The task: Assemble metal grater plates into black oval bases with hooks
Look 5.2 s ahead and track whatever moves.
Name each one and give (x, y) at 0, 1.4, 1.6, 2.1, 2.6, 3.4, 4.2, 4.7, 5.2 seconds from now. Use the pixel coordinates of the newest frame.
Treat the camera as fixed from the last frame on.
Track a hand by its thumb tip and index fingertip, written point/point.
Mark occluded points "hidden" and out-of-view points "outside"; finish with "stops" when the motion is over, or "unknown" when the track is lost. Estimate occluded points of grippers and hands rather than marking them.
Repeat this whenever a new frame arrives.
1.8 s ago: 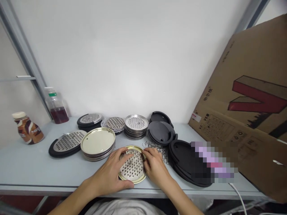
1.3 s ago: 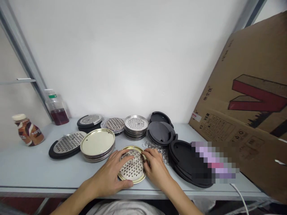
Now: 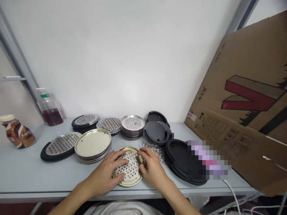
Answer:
left hand: (121, 173)/(130, 163) (131, 174)/(135, 174) (131, 178)/(134, 174) (131, 178)/(135, 173) (130, 178)/(135, 171) (126, 187)/(128, 165) (125, 185)/(128, 165) stops

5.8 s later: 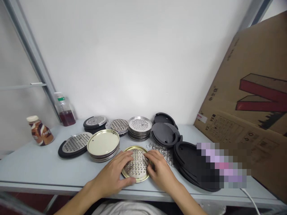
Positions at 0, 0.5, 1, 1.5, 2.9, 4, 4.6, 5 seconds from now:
gold-rimmed metal tray: (136, 164) (135, 164) (135, 164) (135, 163) (137, 174) hidden hidden hidden
silver perforated lid: (140, 124) (140, 124) (141, 124) (142, 122) (137, 150) (135, 162) stops
left hand: (133, 180)/(135, 161) (136, 133)/(138, 129) (136, 132)/(138, 133) (138, 125)/(139, 125) (123, 155)/(123, 152) (123, 181)/(125, 157) (126, 177)/(125, 156) (126, 178)/(126, 158)
right hand: (151, 165)/(141, 155) (152, 163)/(143, 154) (151, 163)/(143, 154) (151, 163)/(143, 154) (155, 153)/(154, 147) (150, 158)/(148, 150) (148, 159)/(146, 153) (147, 162)/(145, 154)

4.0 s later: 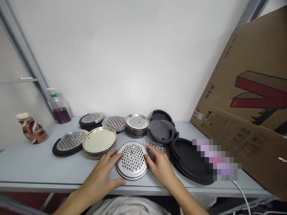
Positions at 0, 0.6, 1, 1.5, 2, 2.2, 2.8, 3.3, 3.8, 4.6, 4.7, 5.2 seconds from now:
black plastic base: (162, 130) (162, 130) (162, 130) (162, 130) (162, 130) (162, 130) (162, 130) (162, 130) (160, 139) (157, 157) (154, 158) (145, 161)
right hand: (147, 154)/(146, 146) (145, 155)/(143, 150) (143, 158)/(142, 151) (144, 158)/(141, 151) (140, 162)/(141, 151) (141, 161)/(141, 151) (141, 160)/(141, 150) (155, 141)/(152, 141) unknown

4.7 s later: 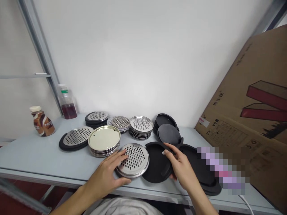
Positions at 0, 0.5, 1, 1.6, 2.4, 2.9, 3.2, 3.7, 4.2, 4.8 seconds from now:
silver perforated lid: (133, 159) (135, 163) (139, 161) (138, 160) (139, 159) (138, 159) (138, 161) (142, 153) hidden hidden
black plastic base: (158, 162) (148, 164) (145, 163) (143, 162) (142, 161) (141, 160) (141, 162) (143, 160) (140, 164) (138, 163)
left hand: (126, 179)/(129, 156) (125, 185)/(132, 160) (132, 185)/(136, 158) (127, 173)/(129, 147) (129, 173)/(130, 146) (130, 176)/(131, 155) (128, 179)/(130, 154) (127, 176)/(125, 147) (128, 153)/(130, 142) (132, 165)/(132, 148)
right hand: (165, 149)/(163, 144) (156, 154)/(153, 153) (156, 156)/(152, 153) (154, 177)/(153, 150) (151, 177)/(151, 148) (154, 170)/(153, 149) (155, 177)/(150, 152) (154, 163)/(155, 164) (151, 159)/(155, 168) (149, 161)/(149, 155)

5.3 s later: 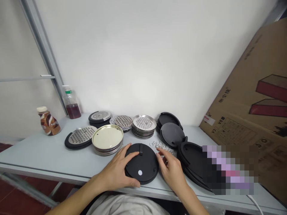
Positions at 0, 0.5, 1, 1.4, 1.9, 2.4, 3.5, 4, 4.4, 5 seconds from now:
small metal hook: hidden hidden hidden hidden hidden hidden hidden hidden (155, 148) (139, 154)
right hand: (158, 155)/(155, 150) (161, 155)/(158, 156) (160, 154)/(158, 155) (160, 153)/(157, 153) (160, 152)/(156, 150) (160, 152)/(154, 149) (160, 152)/(154, 147) (160, 151)/(154, 148) (159, 150)/(154, 148) (138, 154)/(137, 154)

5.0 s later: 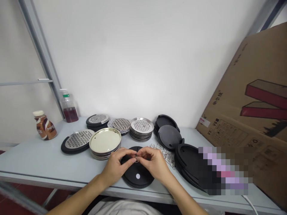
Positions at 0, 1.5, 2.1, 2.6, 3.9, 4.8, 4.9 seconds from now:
small metal hook: (137, 157) (141, 149) (139, 152) (136, 151) stops
small metal clip ring: (135, 159) (133, 156) (137, 154) stops
left hand: (135, 158)/(137, 155) (132, 157)/(135, 153) (137, 151)/(137, 151) (134, 149)/(135, 147) (135, 154)/(137, 150) stops
right hand: (136, 157)/(135, 157) (142, 148)/(140, 151) (139, 151)/(137, 152) (140, 154)/(134, 154) (140, 153)/(136, 156) stops

